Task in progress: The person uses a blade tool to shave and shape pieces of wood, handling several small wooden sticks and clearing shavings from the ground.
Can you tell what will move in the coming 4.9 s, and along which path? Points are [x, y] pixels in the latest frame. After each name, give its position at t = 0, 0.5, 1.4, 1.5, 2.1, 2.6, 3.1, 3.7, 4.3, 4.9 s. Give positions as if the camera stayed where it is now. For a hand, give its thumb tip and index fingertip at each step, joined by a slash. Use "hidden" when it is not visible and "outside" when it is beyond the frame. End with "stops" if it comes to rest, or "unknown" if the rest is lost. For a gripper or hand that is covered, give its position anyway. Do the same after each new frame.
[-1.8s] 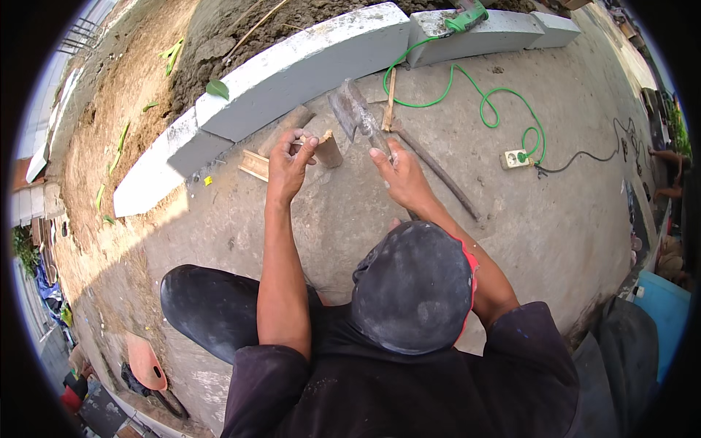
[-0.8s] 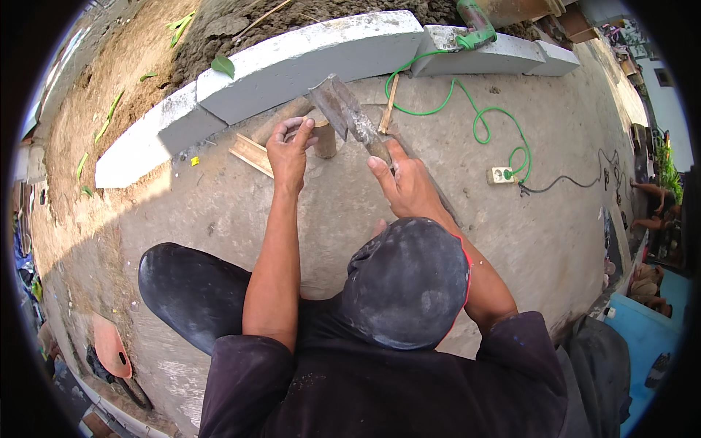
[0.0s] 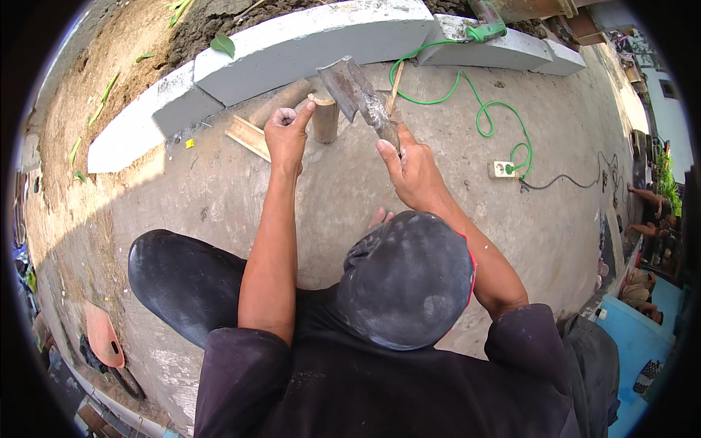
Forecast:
metal hatchet blade tool: [358, 96] [401, 55] [357, 91] [349, 110] [337, 125] [379, 109] [401, 126] [345, 138] [473, 159] [469, 178]
wide curved bamboo piece: [324, 118] [329, 72] [315, 64] [322, 98] [321, 115] [307, 125] [276, 131] [275, 106] stops
narrow bamboo stick: hidden hidden hidden hidden hidden [357, 110] [377, 125] [365, 132] [365, 132] [373, 104]
left hand: [312, 103]/[300, 120] [212, 90]/[236, 112] [196, 102]/[231, 111] [205, 96]/[240, 107] [303, 89]/[306, 113] [287, 102]/[291, 115] [229, 131]/[240, 141] [176, 110]/[186, 112] [382, 173]/[371, 164] [378, 118]/[367, 106]
right hand: [380, 144]/[396, 135] [408, 130]/[416, 120] [360, 140]/[375, 123] [355, 145]/[374, 134] [348, 152]/[365, 150] [392, 129]/[391, 154] [411, 148]/[400, 169] [350, 159]/[365, 164] [465, 198]/[456, 213] [460, 213]/[450, 225]

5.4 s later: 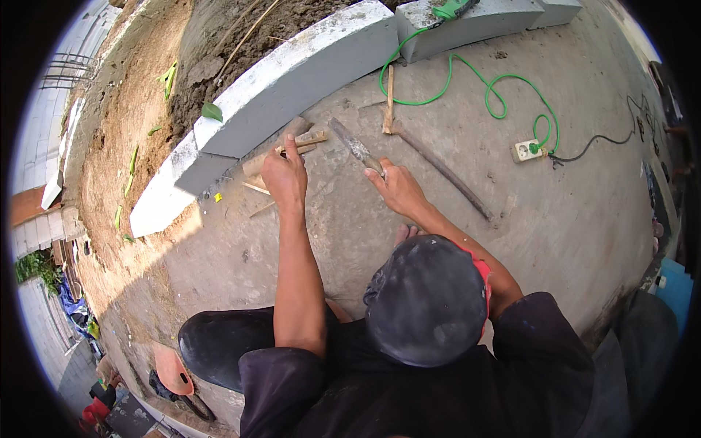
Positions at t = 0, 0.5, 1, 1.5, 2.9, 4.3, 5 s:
metal hatchet blade tool: [356, 147] [323, 105] [318, 130] [324, 137] [347, 126] [369, 184] [398, 169]
narrow bamboo stick: [305, 142] [306, 152] [307, 158] [309, 160] [318, 150] [352, 162] [352, 177]
left hand: [287, 138]/[282, 151] [291, 150]/[289, 157] [291, 156]/[288, 160] [296, 159]/[294, 164] [305, 150]/[303, 153] [333, 150]/[352, 167] [367, 184]/[380, 191]
right hand: [366, 171]/[381, 167] [346, 154]/[361, 143] [337, 154]/[358, 154] [342, 163]/[360, 161] [357, 145]/[374, 147] [350, 168]/[348, 163] [401, 178]/[407, 162]

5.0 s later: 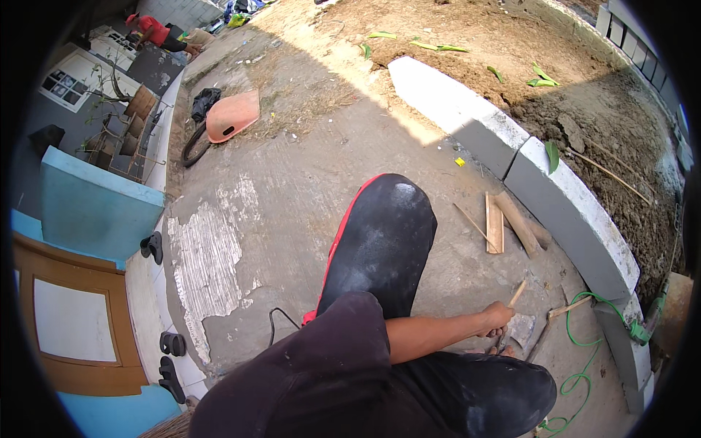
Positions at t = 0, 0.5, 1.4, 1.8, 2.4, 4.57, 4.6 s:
metal hatchet blade tool: [518, 330] [538, 317] [523, 295] [523, 293] [532, 310] [487, 397] [487, 396]
narrow bamboo stick: [515, 298] [508, 301] [508, 297] [507, 294] [507, 296] [559, 275] [559, 275]
bamboo stick with knobbed end: [570, 307] [570, 307] [570, 307] [570, 307] [570, 307] [581, 293] [580, 290]
left hand: [513, 314]/[508, 325] [497, 315]/[488, 322] [499, 310]/[495, 318] [492, 306]/[485, 315] [484, 304]/[468, 316] [569, 305]/[571, 292] [568, 300]/[570, 288]
right hand: [513, 335]/[524, 334] [519, 335]/[529, 335] [517, 312]/[519, 319] [515, 308]/[516, 319] [520, 328]/[519, 336] [468, 408]/[459, 410] [467, 408]/[458, 409]

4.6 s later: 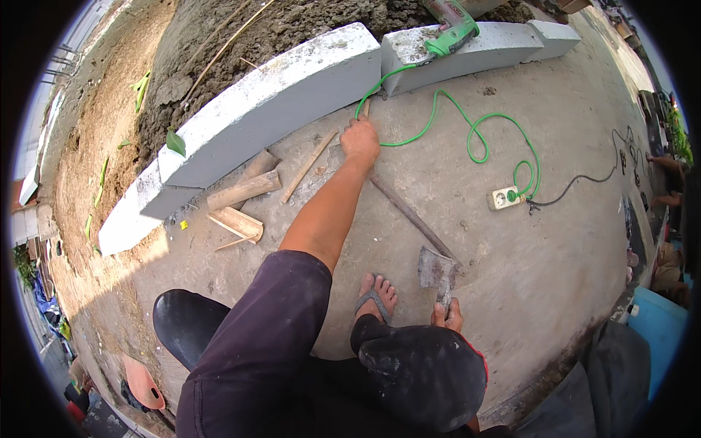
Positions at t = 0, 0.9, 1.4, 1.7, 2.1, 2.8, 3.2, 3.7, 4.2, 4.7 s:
metal hatchet blade tool: [438, 272] [359, 201] [347, 205] [327, 181] [333, 212] [326, 216] [337, 187] [338, 204] [339, 198] [334, 202]
bamboo stick with knobbed end: [366, 112] [294, 198] [304, 210] [294, 205] [301, 217] [298, 215] [298, 215] [296, 215] [299, 213] [302, 219]
left hand: [372, 130]/[359, 124] [284, 197]/[282, 204] [304, 210]/[301, 207] [291, 211]/[285, 206] [293, 218]/[288, 214] [292, 219]/[286, 213] [286, 223]/[283, 222] [282, 218]/[278, 216] [289, 224]/[283, 214] [295, 226]/[291, 221]
right hand: [437, 304]/[438, 307] [368, 234]/[384, 222] [354, 233]/[373, 223] [339, 229]/[358, 212] [343, 235]/[361, 224] [335, 237]/[352, 223] [349, 203]/[370, 210] [346, 220]/[366, 211] [348, 216]/[370, 208] [345, 222]/[365, 210]

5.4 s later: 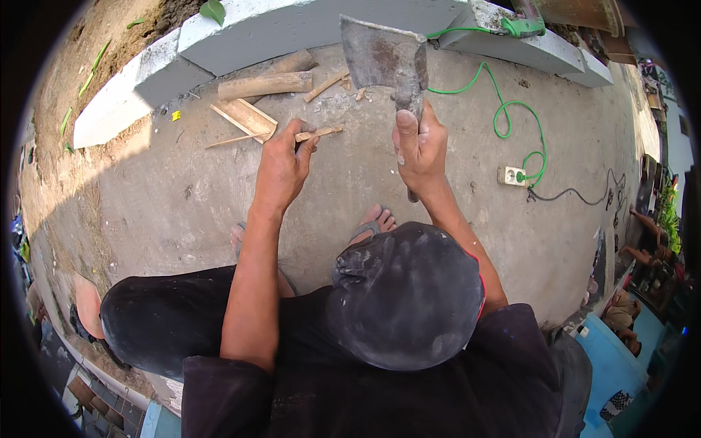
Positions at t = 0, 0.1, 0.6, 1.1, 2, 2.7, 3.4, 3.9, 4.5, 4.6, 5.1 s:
metal hatchet blade tool: [390, 64] [432, 53] [430, 56] [411, 62] [387, 141] [425, 185] [427, 175] [410, 79] [387, 127] [382, 133] [433, 145]
wide curved bamboo piece: [265, 84] [265, 84] [265, 84] [265, 84] [265, 84] [275, 83] [334, 83] [357, 99] [362, 103] [346, 103] [354, 107]
bamboo stick with knobbed end: [318, 134] [317, 133] [314, 133] [311, 134] [294, 128] [404, 95] stops
left hand: [315, 137]/[311, 132] [313, 139]/[310, 135] [314, 138]/[309, 134] [316, 136]/[311, 129] [287, 112]/[291, 116] [255, 83]/[231, 72] [328, 87]/[322, 74] [351, 98]/[347, 91] [350, 89]/[345, 92] [339, 87]/[336, 90] [357, 98]/[346, 86]
right hand: [387, 113]/[395, 118] [415, 110]/[407, 98] [396, 114]/[395, 105] [395, 120]/[399, 107] [396, 160]/[391, 180] [422, 205]/[418, 221] [426, 200]/[425, 214] [416, 136]/[434, 120] [390, 162]/[417, 144] [390, 178]/[407, 164] [430, 183]/[431, 185]

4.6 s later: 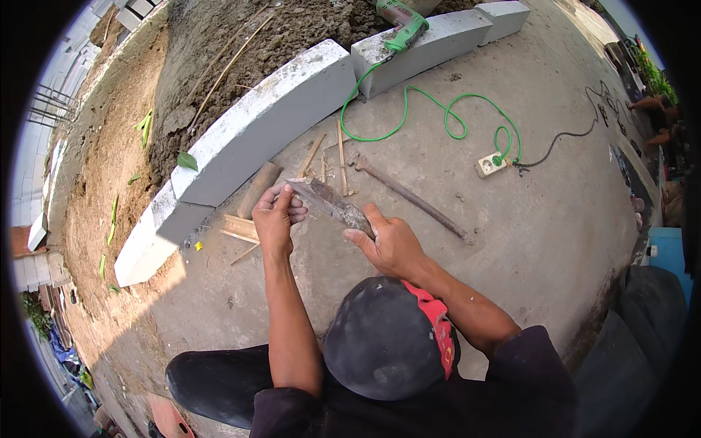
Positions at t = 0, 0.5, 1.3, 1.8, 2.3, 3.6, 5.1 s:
metal hatchet blade tool: [329, 204] [379, 189] [327, 175] [317, 176] [310, 162] [300, 152] [314, 185]
left hand: [291, 184]/[293, 186] [306, 186]/[296, 181] [299, 186]/[297, 188] [295, 192]/[297, 197] [304, 190]/[302, 199] [302, 186]/[299, 199] [271, 182]/[277, 205]
right hand: [348, 234]/[363, 216] [390, 221]/[399, 221] [346, 212]/[362, 196] [339, 213]/[356, 192] [333, 208]/[348, 186] [322, 196]/[339, 169] [328, 208]/[347, 192]

